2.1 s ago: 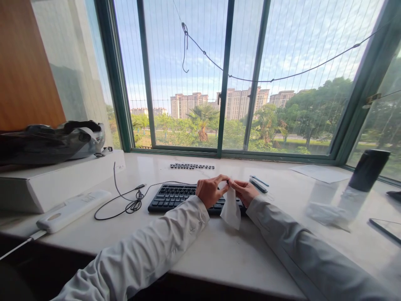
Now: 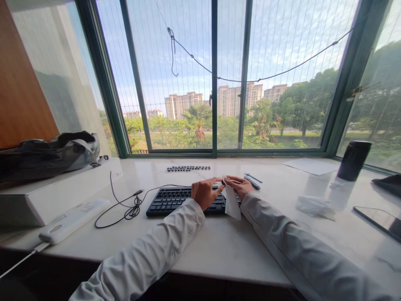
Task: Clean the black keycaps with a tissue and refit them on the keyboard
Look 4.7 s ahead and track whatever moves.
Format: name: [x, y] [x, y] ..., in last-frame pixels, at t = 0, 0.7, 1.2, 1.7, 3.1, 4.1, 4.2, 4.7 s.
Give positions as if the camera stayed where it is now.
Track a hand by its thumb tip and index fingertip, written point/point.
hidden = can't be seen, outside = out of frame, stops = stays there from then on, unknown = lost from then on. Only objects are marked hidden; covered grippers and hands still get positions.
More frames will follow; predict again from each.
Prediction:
white tissue: [232, 202] [234, 204] [236, 202] hidden [239, 199] [234, 216] [234, 218] [216, 202]
black keycap: [223, 182] [223, 182] [223, 182] [222, 183] [221, 180] [192, 179] [192, 180] [193, 185]
left hand: [225, 185]/[222, 180] [224, 185]/[223, 181] [225, 187]/[223, 181] [223, 187]/[224, 182] [220, 183]/[223, 177] [192, 182]/[194, 179] [191, 182]/[194, 179] [194, 187]/[196, 186]

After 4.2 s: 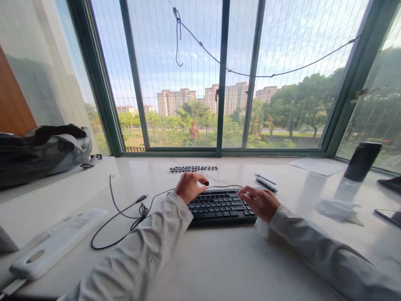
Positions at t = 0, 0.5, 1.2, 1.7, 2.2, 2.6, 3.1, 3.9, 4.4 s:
white tissue: [261, 227] [236, 208] [235, 213] [234, 214] [234, 215] [233, 214] [233, 215] stops
black keycap: [207, 183] [208, 189] [210, 190] [211, 190] [211, 189] [210, 189] [210, 192] [211, 197] [210, 199]
left hand: [206, 186]/[209, 183] [208, 191]/[211, 191] [210, 192]/[213, 189] [209, 189]/[212, 189] [208, 189]/[214, 187] [210, 191]/[215, 186] [214, 195]/[209, 191] [211, 193]/[207, 194] [210, 200]/[211, 199]
right hand: [241, 195]/[239, 195] [213, 191]/[213, 187] [212, 191]/[213, 189] [212, 192]/[214, 192] [211, 192]/[212, 194] [211, 190]/[213, 194] [211, 193]/[212, 193] [212, 198]/[212, 195] [213, 199]/[212, 197]

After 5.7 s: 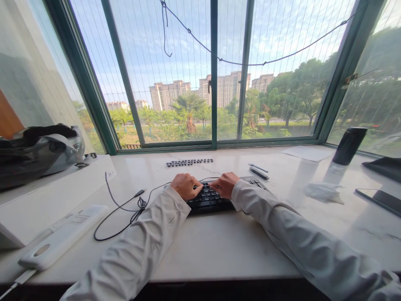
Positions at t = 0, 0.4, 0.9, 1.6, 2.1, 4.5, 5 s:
white tissue: hidden hidden hidden hidden [228, 180] [223, 192] [214, 192]
black keycap: hidden hidden hidden hidden [213, 162] [216, 173] [216, 172]
left hand: [203, 186]/[202, 187] [195, 176]/[194, 178] [192, 164]/[189, 165] [201, 161]/[198, 162] [214, 162]/[212, 162] [219, 176]/[212, 172] [219, 176]/[212, 171]
right hand: [210, 188]/[209, 186] [209, 188]/[208, 188] [226, 182]/[215, 173] [225, 170]/[219, 168] [226, 162]/[225, 164] [217, 172]/[228, 172] [216, 169]/[222, 172]

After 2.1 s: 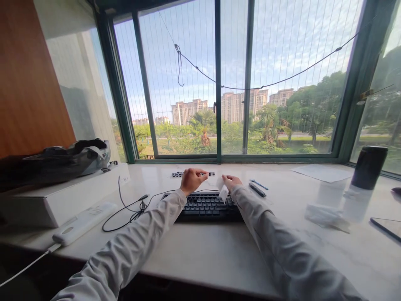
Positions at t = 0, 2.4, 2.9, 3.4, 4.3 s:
white tissue: [224, 193] [214, 204] [206, 203] [214, 204] [211, 207]
black keycap: [207, 174] [209, 185] [209, 184] [211, 185] hidden
left hand: [208, 174]/[207, 174] [211, 188]/[206, 184] stops
right hand: [222, 175]/[223, 178] [209, 183]/[221, 185] [208, 181]/[216, 185] [209, 182]/[223, 186] [206, 190]/[205, 187]

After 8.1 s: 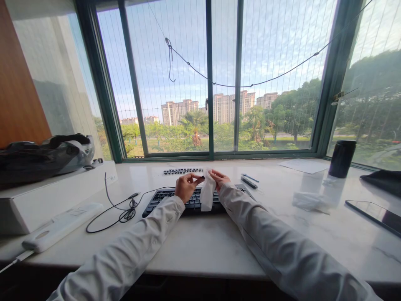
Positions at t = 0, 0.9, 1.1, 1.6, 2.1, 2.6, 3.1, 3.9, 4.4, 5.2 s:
white tissue: [207, 192] [210, 196] [211, 196] [207, 196] [217, 199] [217, 198] [212, 201] [211, 204] [210, 206] [209, 209]
black keycap: [203, 178] [203, 179] [205, 180] [203, 178] [202, 177] [203, 178] [200, 182] [190, 194] stops
left hand: [204, 179]/[201, 179] [206, 180]/[203, 181] [206, 181]/[202, 181] [204, 181]/[201, 181] [203, 178]/[200, 180] [204, 179]/[201, 182] [202, 183]/[200, 180] [190, 196]/[191, 193] [189, 197]/[191, 193] [188, 197]/[188, 197]
right hand: [207, 173]/[206, 171] [205, 176]/[205, 174] [205, 177]/[206, 174] [203, 177]/[204, 174] [209, 178]/[207, 176] [205, 181]/[203, 177] [199, 184]/[201, 182] [198, 187]/[198, 190] [198, 189]/[198, 192] [196, 195]/[198, 195]

